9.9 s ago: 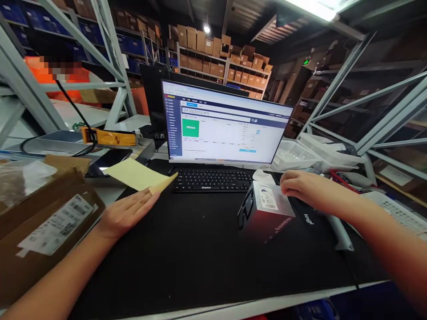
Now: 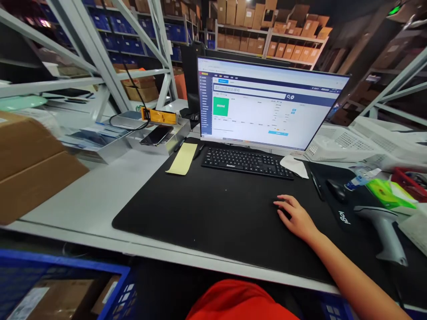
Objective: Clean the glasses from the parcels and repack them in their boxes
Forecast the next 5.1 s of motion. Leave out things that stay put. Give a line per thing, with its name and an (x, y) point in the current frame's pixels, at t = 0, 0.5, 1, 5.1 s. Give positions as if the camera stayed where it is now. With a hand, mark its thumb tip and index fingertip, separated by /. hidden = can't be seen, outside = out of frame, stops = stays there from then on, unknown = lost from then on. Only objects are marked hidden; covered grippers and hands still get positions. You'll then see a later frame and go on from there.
small taped cardboard box: (21, 147) hidden hidden outside
right hand: (280, 211)/(274, 204) (330, 184)/(335, 178) (331, 186)/(334, 180) unknown

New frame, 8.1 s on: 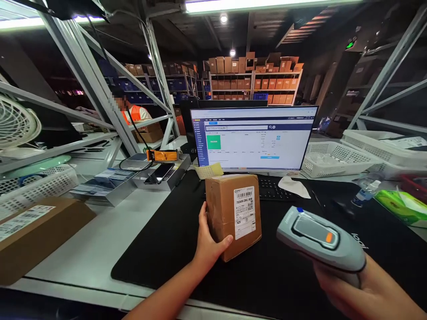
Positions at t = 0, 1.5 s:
small taped cardboard box: (234, 214) (160, 147)
black computer mouse: (344, 206) (360, 218)
left hand: (232, 234)/(205, 203) (126, 128)/(151, 141)

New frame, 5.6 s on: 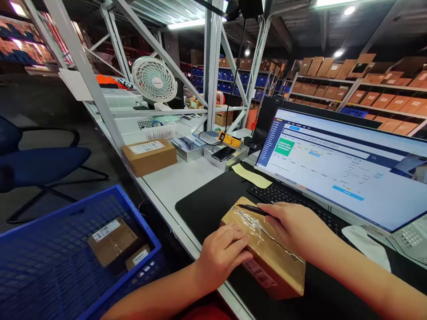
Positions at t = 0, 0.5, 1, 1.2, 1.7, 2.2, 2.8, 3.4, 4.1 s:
small taped cardboard box: (266, 249) (264, 243) (266, 239) (264, 240) (264, 243) (267, 246) (274, 251) (256, 253) (235, 210)
black utility knife: (255, 210) (300, 244) (366, 295) (333, 220) (288, 217) (292, 218) (301, 218) (329, 275) (355, 247)
left hand: (252, 254)/(250, 239) (255, 257)/(248, 240) (277, 280)/(270, 234) (275, 281)/(271, 240) (280, 285)/(278, 248) (277, 262)/(261, 263) (281, 256)/(272, 257) (269, 231)/(269, 219) (238, 195)/(238, 176)

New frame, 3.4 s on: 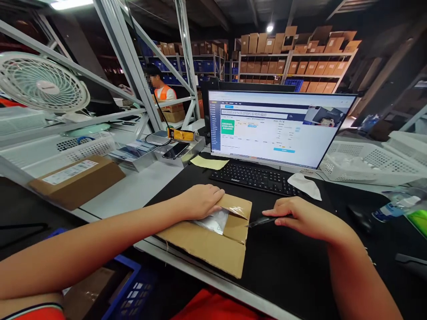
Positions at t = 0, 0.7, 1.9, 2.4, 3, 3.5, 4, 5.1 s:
small taped cardboard box: (212, 231) (185, 202) (174, 210) (174, 211) (173, 212) (172, 214) (170, 213) (195, 225)
black utility knife: (264, 220) (282, 192) (208, 222) (284, 207) (321, 197) hidden hidden hidden
left hand: (220, 208)/(220, 197) (182, 188)/(182, 170) (156, 195)/(156, 179) unknown
right hand: (273, 222)/(260, 216) (291, 197)/(282, 187) (228, 231)/(214, 217) (286, 214)/(284, 208) (314, 196)/(319, 194) (294, 193)/(294, 186) (163, 217)/(167, 216) (220, 240)/(224, 201)

